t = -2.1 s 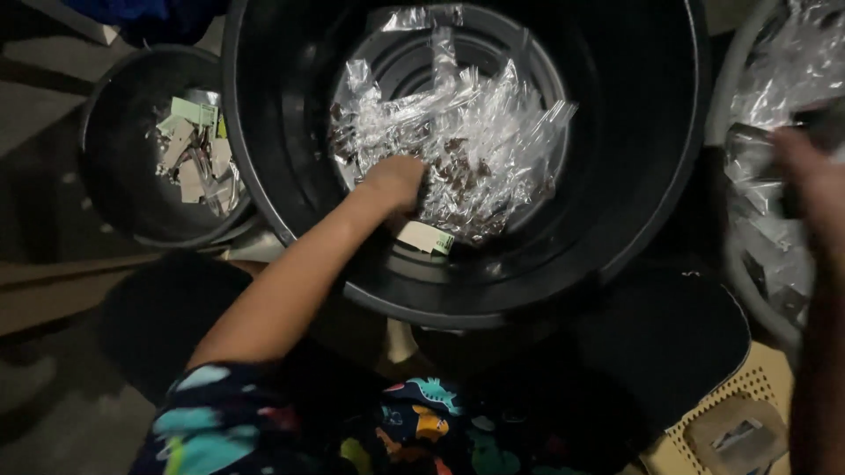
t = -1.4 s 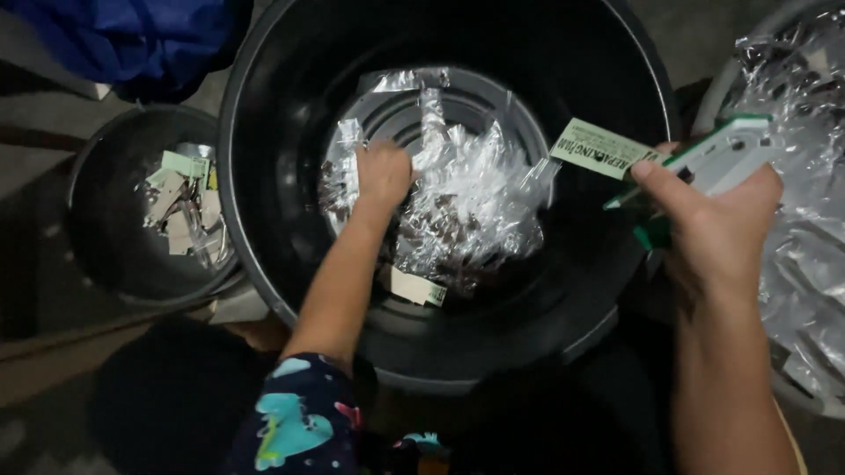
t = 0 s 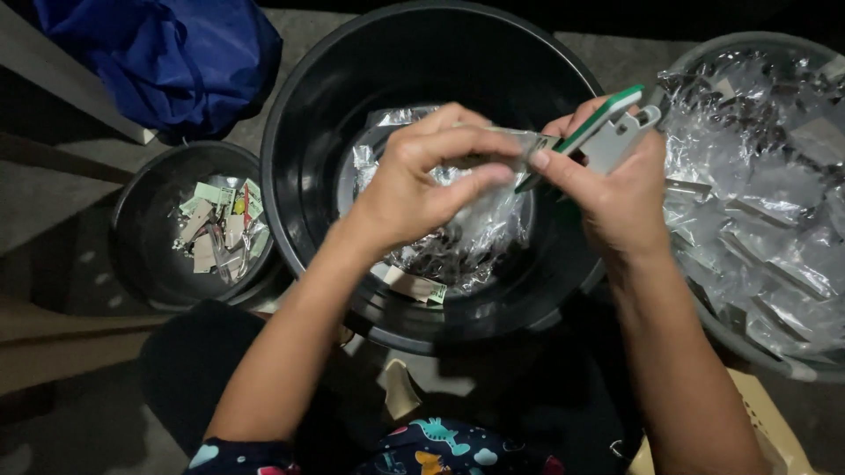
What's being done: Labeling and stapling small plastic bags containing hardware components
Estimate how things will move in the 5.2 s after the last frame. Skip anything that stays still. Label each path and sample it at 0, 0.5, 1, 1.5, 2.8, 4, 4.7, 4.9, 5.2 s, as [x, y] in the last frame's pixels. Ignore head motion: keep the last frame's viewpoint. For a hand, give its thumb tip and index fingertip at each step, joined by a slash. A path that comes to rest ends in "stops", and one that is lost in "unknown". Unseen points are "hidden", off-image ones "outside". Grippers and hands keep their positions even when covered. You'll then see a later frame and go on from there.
green and white stapler: [597, 139] [587, 121] [579, 122] [606, 108] [563, 93] [515, 89] [671, 113] [678, 116] [668, 114]
green label card with small plastic bags: [508, 165] [491, 191] [482, 182] [520, 133] [469, 127] [472, 196] [588, 106] [593, 106] [564, 128]
left hand: [511, 177]/[521, 148] [494, 183]/[487, 176] [501, 162]/[497, 150] [478, 103]/[478, 102] [482, 183]/[430, 110] [470, 175]/[458, 163] [460, 89]/[459, 92] [444, 161]/[420, 168] [418, 146]/[411, 148]
right hand: [532, 154]/[567, 133] [574, 92]/[563, 110] [525, 122]/[558, 105] [549, 113]/[588, 95] [504, 109]/[546, 79] [490, 58]/[508, 102] [625, 107]/[694, 75] [633, 109]/[685, 88] [607, 119]/[655, 100]

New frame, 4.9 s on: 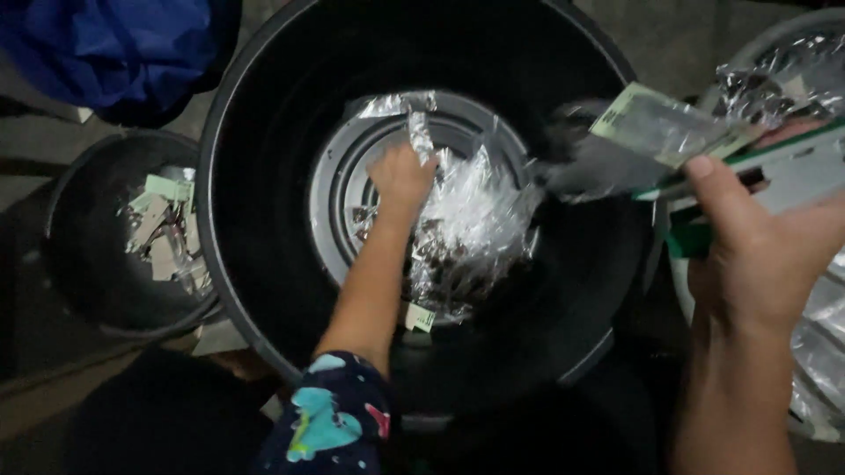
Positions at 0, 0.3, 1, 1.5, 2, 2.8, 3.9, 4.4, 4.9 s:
green and white stapler: [766, 178] [748, 166] [598, 165] [676, 268] [771, 271] [584, 179] [613, 180] [603, 258] [514, 269]
green label card with small plastic bags: [640, 142] [596, 165] [485, 207] [504, 360] [485, 307] [498, 301] [474, 265] [488, 252] [476, 257]
left hand: [439, 158]/[411, 163] [408, 142]/[400, 144] [509, 264]/[461, 226] [541, 362]/[546, 366] [483, 258]/[480, 254] [496, 268]/[483, 271] [457, 240]/[445, 230] [466, 219]/[439, 194] [488, 269]/[434, 174]
right hand: [699, 157]/[783, 137] [659, 162]/[730, 142] [524, 168]/[568, 148] [545, 283]/[610, 258] [719, 210]/[741, 196] [556, 133]/[565, 189] [596, 133]/[565, 161] [523, 264]/[564, 233] [497, 275]/[518, 255]

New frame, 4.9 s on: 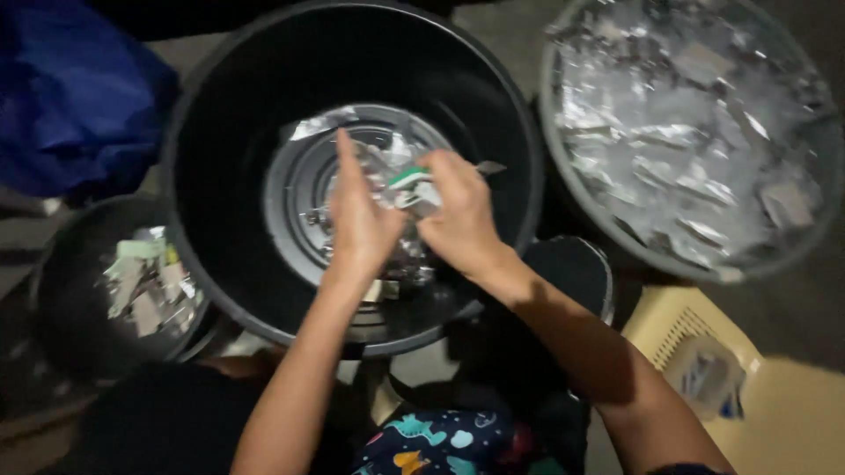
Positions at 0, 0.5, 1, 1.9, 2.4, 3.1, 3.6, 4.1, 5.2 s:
green and white stapler: [416, 187] [475, 155] [471, 167] hidden hidden [502, 106] [443, 155] [504, 105] [453, 79]
green label card with small plastic bags: [389, 191] [396, 192] [424, 229] hidden hidden hidden hidden hidden hidden
green label card with small plastic bags: hidden hidden hidden hidden [368, 283] [376, 283] [375, 184] [430, 112] [349, 123]
pile of small clear plastic bags: [396, 237] [396, 237] [396, 237] [383, 192] [288, 170] [238, 204] stops
left hand: [408, 206]/[339, 136] [363, 151]/[357, 106] [415, 200]/[422, 191] [448, 239]/[456, 229] [371, 226]/[371, 225] [371, 277]/[379, 280] [395, 182]/[387, 168] [319, 116]/[298, 123] [363, 151]/[278, 70]
right hand: [409, 201]/[411, 171] [445, 189]/[458, 155] [449, 194]/[471, 169] unknown

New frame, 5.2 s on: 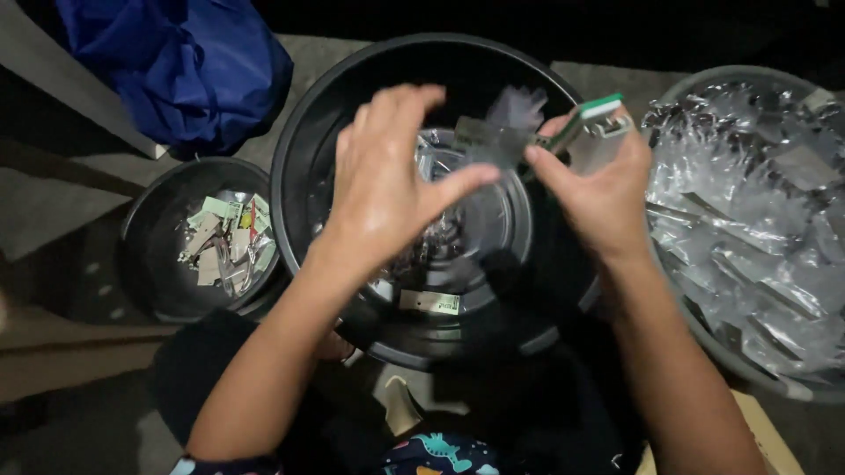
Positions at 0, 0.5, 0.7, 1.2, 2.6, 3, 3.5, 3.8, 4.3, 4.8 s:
green and white stapler: [589, 135] [607, 176] [619, 158] [550, 148] [586, 161] [538, 169] [580, 156] [592, 159] [531, 122] [588, 140]
green label card with small plastic bags: [495, 152] [508, 196] [492, 212] [493, 232] [517, 178] [486, 182] [490, 181] [490, 198] [478, 211] [506, 153]
left hand: [498, 177]/[444, 94] [533, 240]/[531, 190] [493, 194]/[474, 166] [505, 213]/[490, 209] [421, 137]/[416, 142] [458, 152]/[455, 141] [485, 155]/[488, 130] [499, 212]/[501, 169] [481, 194]/[470, 184] [500, 142]/[507, 129]
right hand: [530, 144]/[553, 128] [539, 194]/[573, 172] [617, 146]/[623, 117] [548, 113]/[552, 160] [535, 176]/[565, 160] [504, 175]/[532, 168] [520, 169]/[548, 154] [528, 174]/[555, 157] [507, 88]/[522, 133] [540, 154]/[553, 136]

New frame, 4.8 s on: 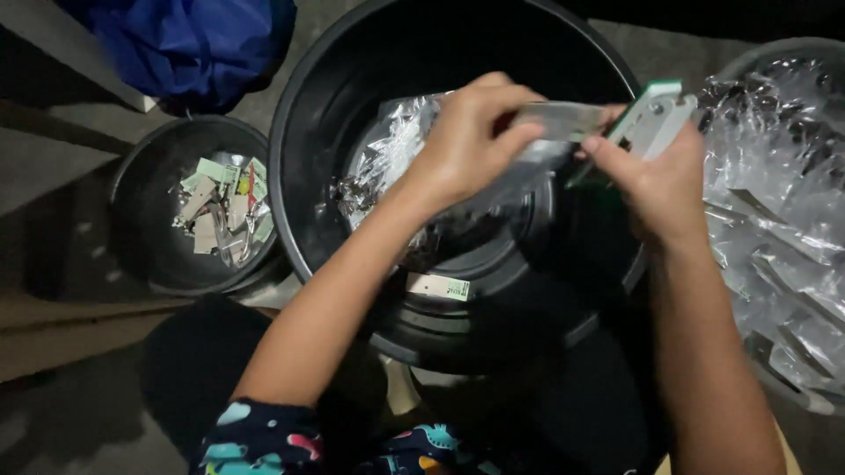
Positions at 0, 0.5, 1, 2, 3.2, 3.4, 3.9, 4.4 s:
green and white stapler: [644, 129] [721, 138] [618, 159] [693, 181] [602, 133] [584, 145] [600, 150] [583, 159]
green label card with small plastic bags: [548, 142] [624, 124] [533, 180] [562, 223] [531, 229] [525, 237] [533, 244] [516, 236]
left hand: [539, 126]/[548, 111] [424, 181]/[428, 175] [484, 107]/[458, 93] [595, 239]/[615, 200] [535, 204]/[523, 199] [529, 215]/[516, 209] [544, 224]/[541, 206] [525, 231]/[512, 180]
right hand: [583, 142]/[600, 120] [667, 131]/[736, 125] [562, 172]/[594, 150] [596, 192]/[640, 169] [595, 82]/[598, 140] [574, 100]/[580, 151] [576, 110]/[586, 154] [571, 121]/[575, 148]

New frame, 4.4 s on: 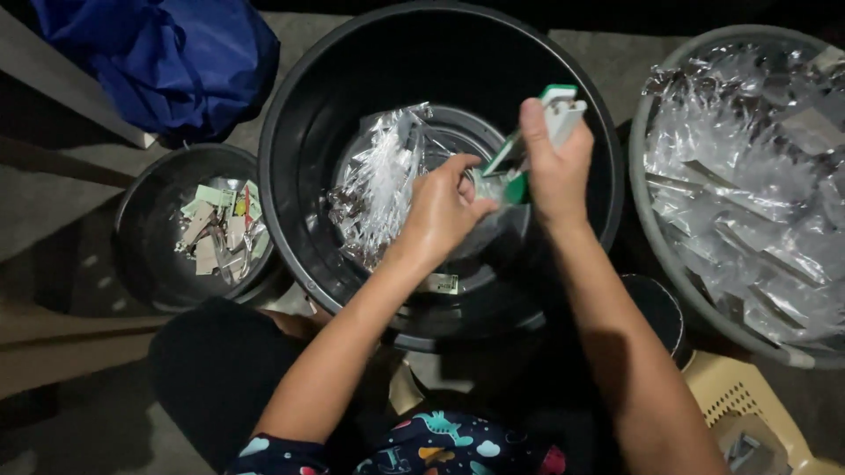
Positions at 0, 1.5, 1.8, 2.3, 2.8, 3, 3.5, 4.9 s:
green and white stapler: [539, 139] [567, 191] [556, 175] [563, 170] [566, 193] [587, 146] [583, 77] [508, 205]
green label card with small plastic bags: [491, 218] [497, 188] [501, 191] [468, 200] [497, 203] [497, 213] [535, 152] [490, 192]
green and tan label card: [440, 284] [440, 284] [440, 284] [440, 284] [440, 284] [440, 284] [440, 284] [430, 247]
left hand: [498, 212]/[482, 167] [490, 179]/[462, 160] [517, 227]/[469, 127] [474, 187]/[486, 165] [502, 205]/[517, 120] [508, 177]/[522, 155] [438, 264]/[444, 242] [424, 253]/[425, 244]
right hand: [522, 106]/[531, 130] [520, 193]/[547, 179] [514, 185]/[536, 173] [528, 191]/[548, 174] [539, 192]/[545, 172] [541, 171]/[567, 145] [567, 96]/[574, 72] [499, 232]/[506, 209]

